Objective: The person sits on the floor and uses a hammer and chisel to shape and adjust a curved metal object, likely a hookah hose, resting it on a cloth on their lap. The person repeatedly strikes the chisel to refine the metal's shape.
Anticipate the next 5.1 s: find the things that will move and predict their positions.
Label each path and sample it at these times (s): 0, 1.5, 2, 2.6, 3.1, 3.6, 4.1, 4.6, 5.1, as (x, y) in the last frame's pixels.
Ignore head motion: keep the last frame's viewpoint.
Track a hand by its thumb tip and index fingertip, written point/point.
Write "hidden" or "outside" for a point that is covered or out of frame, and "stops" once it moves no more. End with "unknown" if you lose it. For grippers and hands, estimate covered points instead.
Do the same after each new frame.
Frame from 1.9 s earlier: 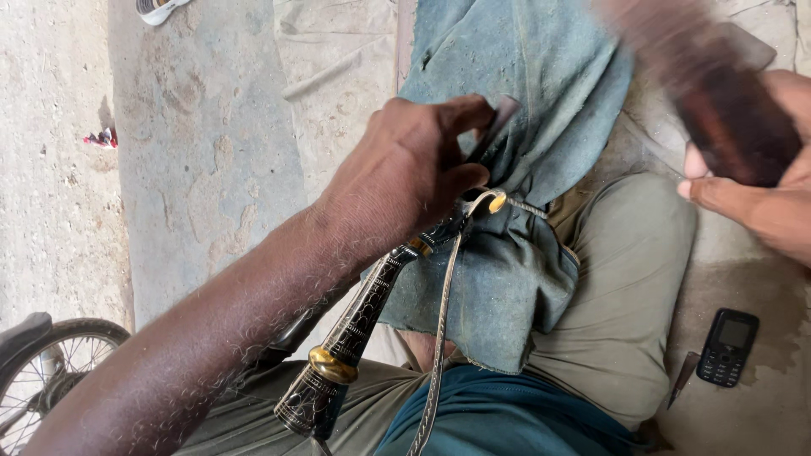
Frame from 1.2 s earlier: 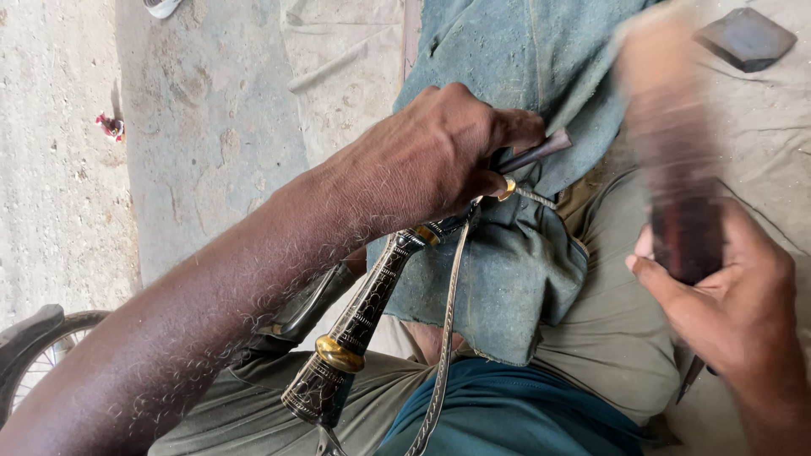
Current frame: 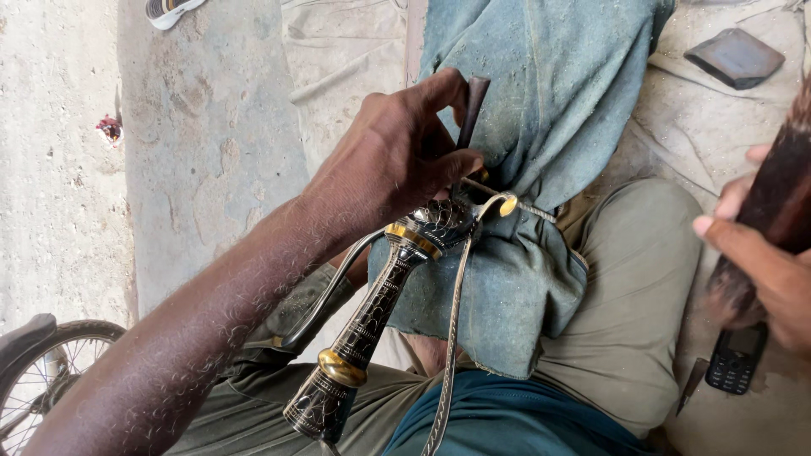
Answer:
wooden mallet stick: (773, 203) (699, 123) (641, 261) (659, 252) (675, 325) (792, 227) (801, 41) (733, 43) (688, 80)
metal chisel: (469, 120) (434, 146) hidden hidden (362, 272) (479, 157) (489, 139) (490, 139) (483, 125)
left hand: (472, 157)/(466, 110) (454, 181)/(441, 171) outside/(392, 437) (366, 445)/(369, 391) (374, 286)/(377, 262) (482, 199)/(454, 170) (488, 174)/(492, 118) (484, 170)/(492, 113) (483, 163)/(477, 119)
right hand: (698, 232)/(735, 187) (705, 240)/(722, 181) (613, 295)/(629, 264) (627, 296)/(646, 263) (624, 338)/(652, 311) (663, 339)/(694, 297) outside (786, 160)/(796, 73) (800, 142)/(783, 91)

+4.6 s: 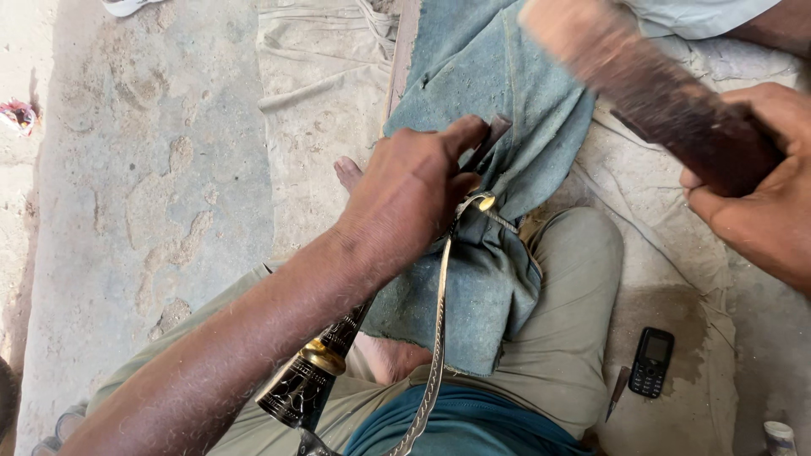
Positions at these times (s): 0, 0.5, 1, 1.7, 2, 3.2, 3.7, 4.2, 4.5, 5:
wooden mallet stick: (656, 99) (624, 123) (713, 90) (613, 129) (727, 117) (627, 143) (628, 138) (773, 148) (780, 168) (643, 176)
metal chisel: (483, 147) (478, 134) (481, 136) (480, 143) (480, 144) (481, 153) (485, 163) (483, 168) (491, 173) (490, 179)
left hand: (476, 173)/(486, 125) (475, 167)/(473, 129) (479, 165)/(476, 122) (476, 171)/(473, 135) (480, 176)/(479, 136) (475, 187)/(478, 149) (475, 194)/(479, 156) (474, 200)/(479, 159) (473, 204)/(484, 164) (475, 206)/(483, 171)
right hand: (689, 187)/(696, 125) (696, 176)/(686, 137) (685, 173)/(681, 118) (678, 197)/(678, 152) (665, 189)/(666, 146) (679, 206)/(691, 158) (675, 217)/(674, 177) (690, 223)/(711, 196) (691, 222)/(706, 209) (698, 237)/(715, 226)

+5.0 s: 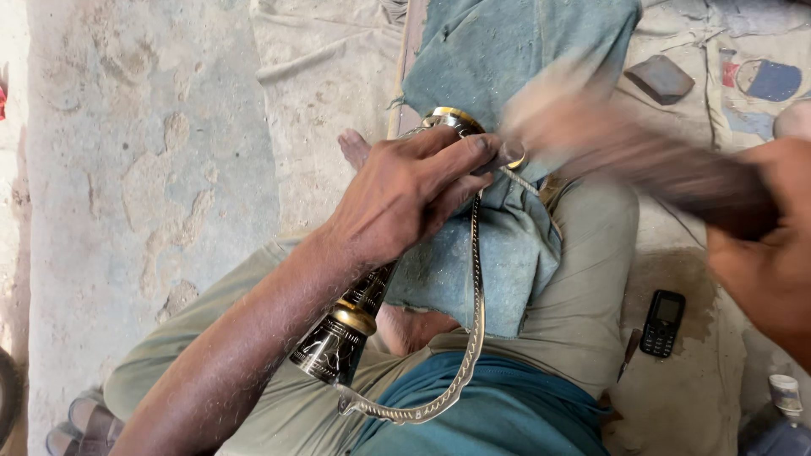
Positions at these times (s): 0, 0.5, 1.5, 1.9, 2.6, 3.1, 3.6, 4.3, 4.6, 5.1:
wooden mallet stick: (640, 155) (638, 175) (635, 179) (752, 155) (693, 62) (746, 71) (643, 136) (654, 129) (671, 99) (780, 99)
metal chisel: (497, 158) (495, 168) (466, 182) (482, 102) (499, 113) (501, 113) (501, 119) (499, 126) stops
left hand: (482, 187)/(490, 150) (480, 194)/(497, 149) (469, 190)/(476, 167) (487, 141)/(468, 118) (496, 150)/(488, 116) (500, 148)/(500, 106) (499, 147)/(497, 105) (492, 158)/(497, 116) (490, 159)/(493, 121) (487, 162)/(492, 123)
right hand: (694, 213)/(711, 201) (704, 216)/(709, 196) (677, 236)/(697, 221) (602, 219)/(611, 207) (679, 183)/(691, 155) (687, 192)/(696, 130) (691, 198)/(692, 151) (687, 205)/(698, 141) (682, 206)/(705, 161) (687, 229)/(695, 189)

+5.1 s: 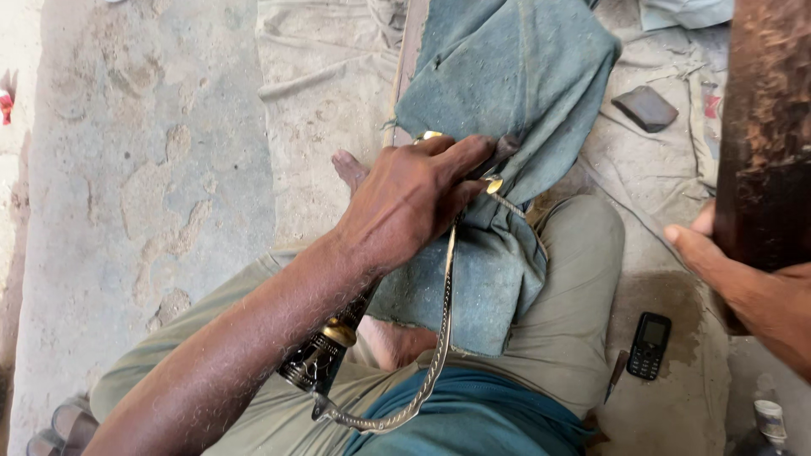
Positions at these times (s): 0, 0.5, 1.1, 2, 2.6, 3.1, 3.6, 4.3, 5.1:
wooden mallet stick: (768, 133) (636, 190) (761, 148) (780, 257) (768, 329) (591, 260) (612, 289) (593, 292) (593, 297)
metal chisel: (490, 160) (488, 164) (493, 170) (481, 192) (477, 202) (419, 219) (566, 189) (525, 202) (520, 216)
left hand: (479, 188)/(484, 151) (480, 192)/(485, 154) (472, 201)/(487, 165) (463, 216)/(475, 182) (458, 227)/(470, 197) (430, 234)/(434, 214) (555, 191)/(583, 166) (495, 219)/(524, 202) (497, 217)/(529, 210)
right hand: (679, 255)/(687, 217) (672, 262)/(684, 229) (673, 273)/(688, 219) (668, 316)/(678, 285) (665, 299)/(715, 281) (600, 315)/(628, 269) (564, 340)/(602, 296) (534, 335)/(545, 316) (541, 335)/(553, 323)

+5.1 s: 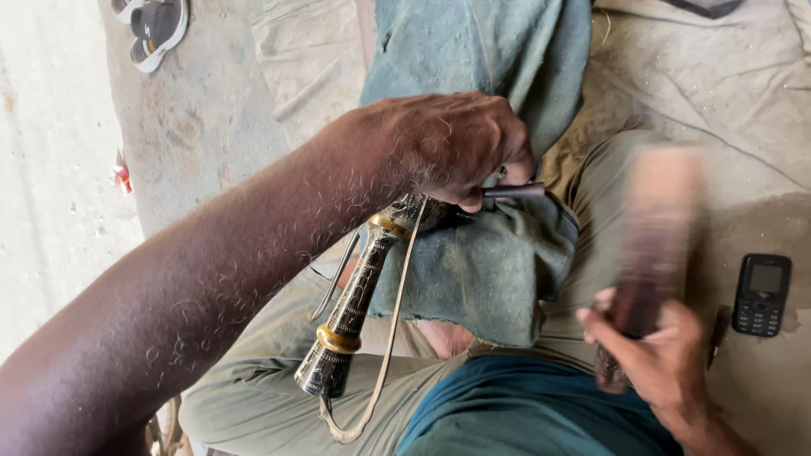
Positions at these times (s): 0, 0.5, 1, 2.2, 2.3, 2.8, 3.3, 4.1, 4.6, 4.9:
wooden mallet stick: (650, 260) (597, 269) (637, 259) (605, 258) (606, 262) (648, 249) (657, 250) (578, 267) (587, 261) (607, 262)
metal chisel: (507, 191) (508, 188) (501, 183) (517, 176) (512, 181) (504, 185) (506, 175) (489, 193) stops
left hand: (476, 201)/(520, 181) (477, 212)/(531, 179) (480, 208)/(518, 174) (507, 150)/(491, 153) (509, 146)/(486, 166) (507, 156)/(476, 177) (500, 152)/(471, 159) (503, 149)/(489, 133) (497, 160)/(474, 180) (502, 155)/(470, 156)
right hand: (587, 313)/(601, 298) (579, 329)/(593, 315) (578, 314)/(590, 298) (570, 316)/(583, 297) (570, 316)/(583, 297) (567, 304)/(579, 292) (578, 306)/(591, 294) (569, 316)/(587, 304) (569, 317)/(585, 306) (566, 309)/(584, 304)

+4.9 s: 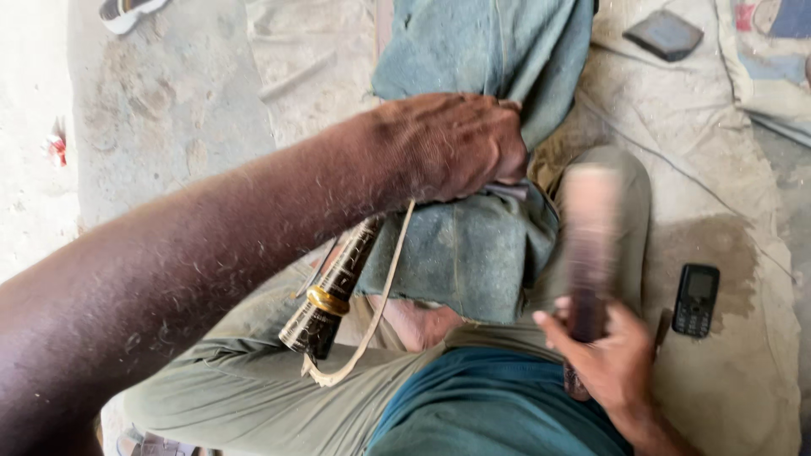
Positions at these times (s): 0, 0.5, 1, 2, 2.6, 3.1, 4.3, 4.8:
wooden mallet stick: (588, 272) (642, 254) (627, 262) (698, 280) (622, 260) (596, 259) (644, 258) (701, 271)
metal chisel: (502, 190) (507, 186) (504, 172) (507, 180) (504, 180) (502, 181) (493, 183) (494, 179)
left hand: (519, 157)/(486, 157) (510, 165)/(516, 189) (473, 182)/(506, 178) (486, 171)/(482, 180) (470, 184)/(515, 181) (471, 183)/(527, 184) (472, 185)/(513, 186) (471, 185)/(514, 179)
right hand: (549, 314)/(565, 311) (578, 298)/(599, 276) (552, 320)/(572, 289) (556, 304)/(578, 295) (558, 307)/(585, 281) (551, 310)/(579, 281) (559, 301)/(591, 286) (565, 301)/(591, 289)

